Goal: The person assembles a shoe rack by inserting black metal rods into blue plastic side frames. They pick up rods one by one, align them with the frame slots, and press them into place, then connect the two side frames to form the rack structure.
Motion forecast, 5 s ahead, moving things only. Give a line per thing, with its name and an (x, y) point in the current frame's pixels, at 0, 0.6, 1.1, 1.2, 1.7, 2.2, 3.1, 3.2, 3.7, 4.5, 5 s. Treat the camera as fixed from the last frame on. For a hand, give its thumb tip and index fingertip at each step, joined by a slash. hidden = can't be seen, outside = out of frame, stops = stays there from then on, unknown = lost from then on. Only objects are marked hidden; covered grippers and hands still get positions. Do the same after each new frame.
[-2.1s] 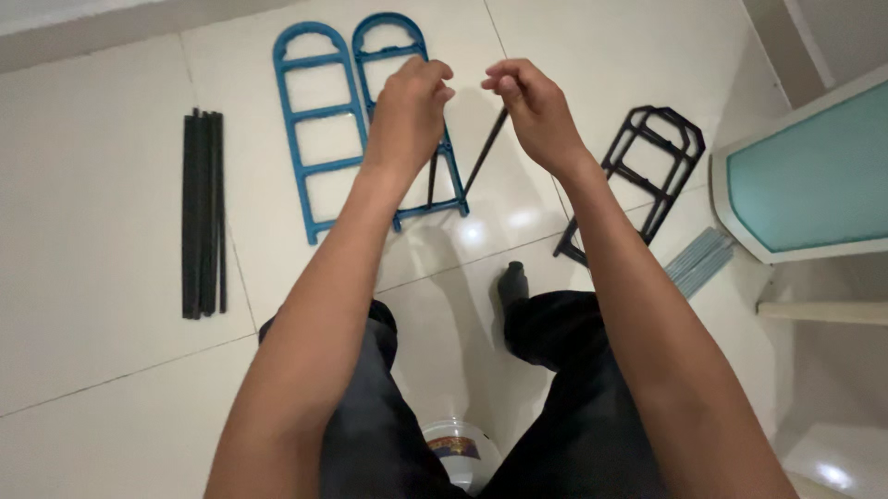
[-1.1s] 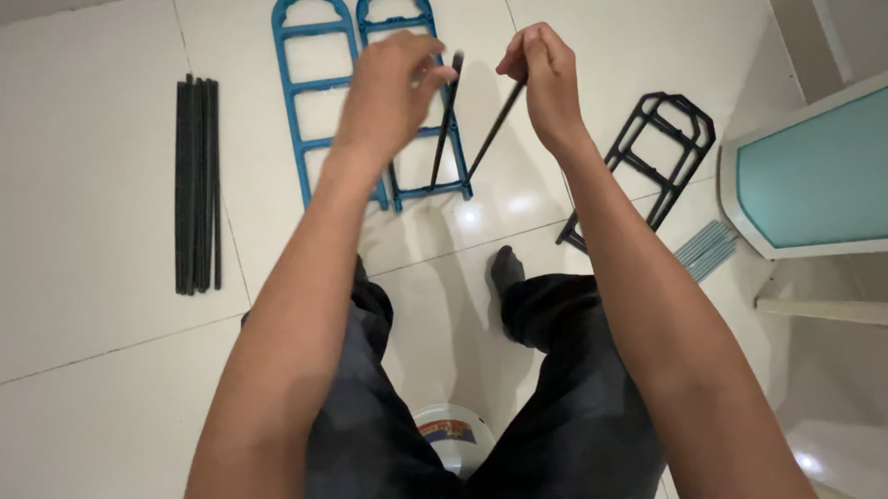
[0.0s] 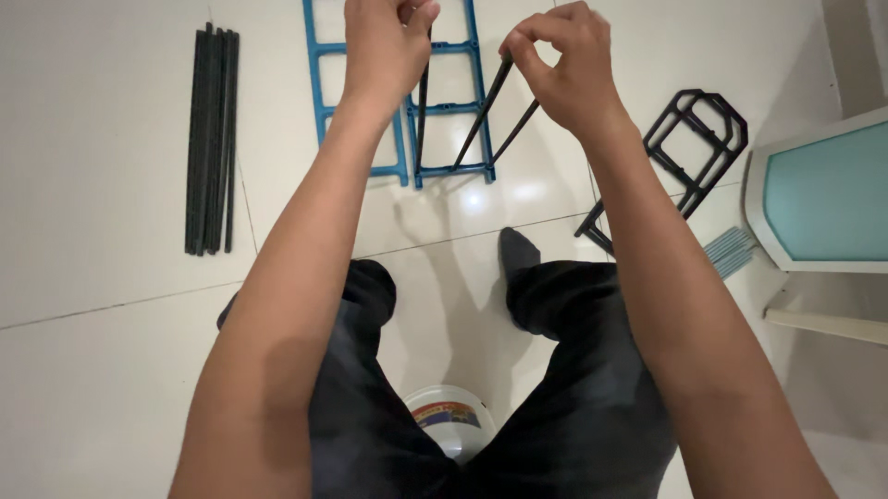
blue plastic side frame: (447, 69) (447, 69) (447, 69) (447, 69) (447, 69) (447, 69) (447, 69) (447, 69) (447, 69) (444, 50) (459, 39)
black metal rod: (481, 114) (486, 104) (487, 74) stops
black metal rod: (422, 97) (429, 86) (429, 86) (429, 86) (429, 86) (429, 86) (429, 86) (429, 86) (429, 86) (506, 121) (547, 114)
black metal rod: (232, 144) (232, 144) (232, 144) (232, 144) (224, 142) (248, 134) (520, 24) (566, 27) (629, 58) (586, 55) (540, 80)
left hand: (429, 2)/(417, 14) (343, 88)/(333, 57) (239, 215)/(239, 211) (246, 246)/(245, 240) (263, 249)/(238, 231) (288, 235)/(286, 234) (441, 163)/(435, 145) (449, 136)/(443, 121) (479, 8)/outside (555, 96)/(569, 24) (517, 59)/(560, 8)
right hand: (511, 42)/(512, 56) (521, 13)/(513, 9) (372, 154)/(374, 154) (373, 164)/(376, 163) (383, 178)/(386, 178) (380, 174)/(380, 172) outside outside outside (594, 20)/(601, 11) (542, 65)/(559, 32)

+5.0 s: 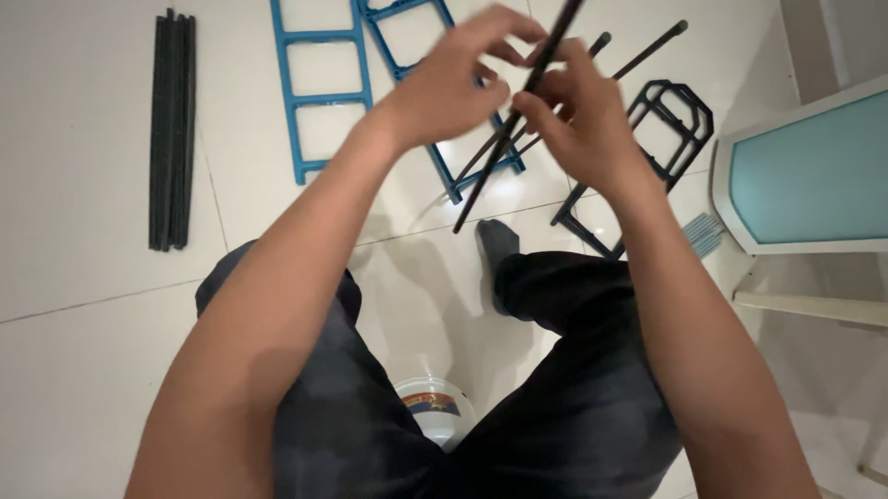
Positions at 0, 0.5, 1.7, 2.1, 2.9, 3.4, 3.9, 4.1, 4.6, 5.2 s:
black metal rod: (519, 108) (441, 80) (459, 57) (464, 59) (467, 56) (470, 58) (471, 65) stops
left hand: (495, 89)/(538, 38) (457, 64)/(455, 45) (470, 62)/(466, 60) (468, 69)/(462, 73) (470, 65)/(468, 62) (472, 69)/(469, 67) (473, 74)/(474, 73) (474, 75)/(474, 77) (474, 76)/(477, 78) (473, 83)/(473, 81)
right hand: (521, 96)/(538, 63) (460, 84)/(455, 72) (485, 33)/(475, 50) (484, 37)/(476, 50) (481, 37)/(477, 51) (485, 39)/(480, 51) (484, 40)/(479, 46) stops

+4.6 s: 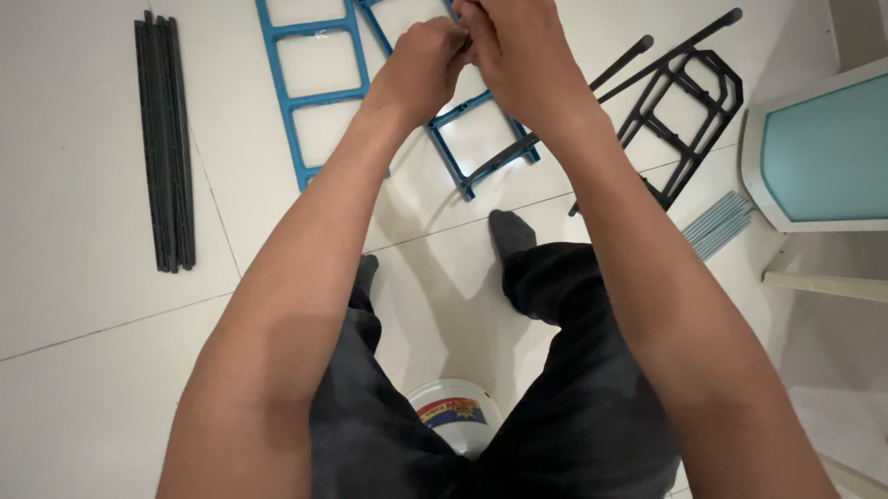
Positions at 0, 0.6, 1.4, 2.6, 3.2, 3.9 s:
black metal rod: (463, 42) (465, 44) (455, 45) (431, 75) (434, 68) (434, 51)
left hand: (468, 49)/(472, 51) (468, 57)/(469, 55) (458, 56)/(461, 49) (432, 86)/(432, 91) (428, 93)/(427, 89) (419, 85)/(414, 85)
right hand: (466, 5)/(467, 14) (471, 7)/(470, 13) (468, 9)/(460, 9) (439, 4)/(428, 7) (449, 11)/(439, 9) outside/(441, 2)

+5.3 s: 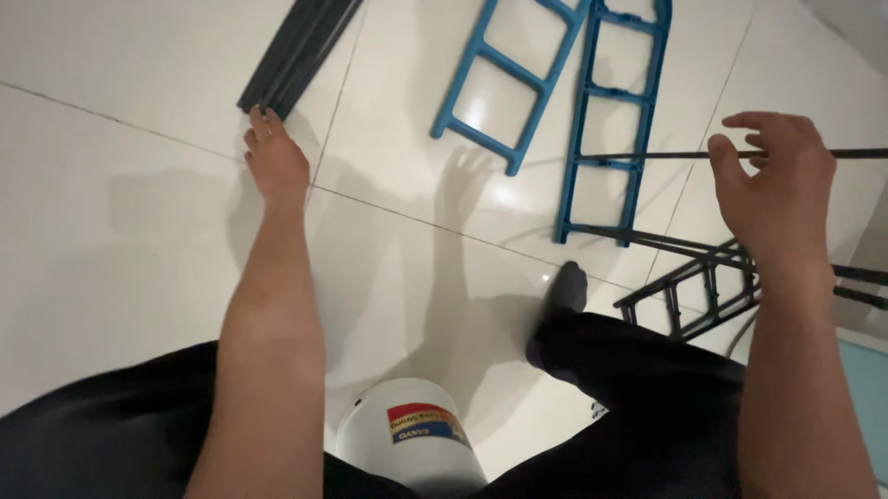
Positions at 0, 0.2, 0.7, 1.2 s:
black metal rod: hidden (316, 60) (361, 64) (409, 39)
left hand: (289, 148)/(269, 118) (290, 144)/(281, 142) (388, 201)/(376, 202) (499, 219)/(486, 215)
right hand: (718, 137)/(731, 124) (701, 131)/(712, 118) (692, 159)/(700, 136) (691, 212)/(690, 178)

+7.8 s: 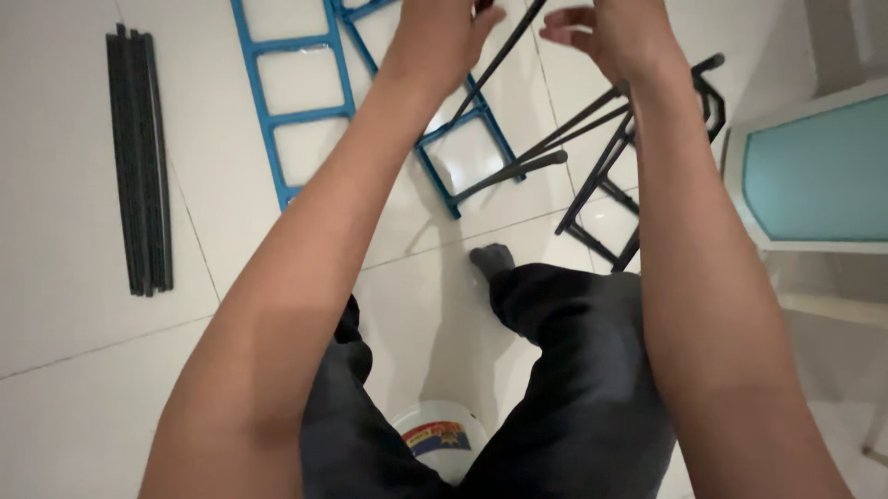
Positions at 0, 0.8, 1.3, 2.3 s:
black metal rod: hidden hidden (119, 187) (171, 195)
left hand: (503, 10)/outside (360, 147)/(342, 134) (214, 274)/(206, 274) (212, 288)/(190, 276)
right hand: outside outside (292, 114)/(282, 102) (249, 218)/(251, 216)

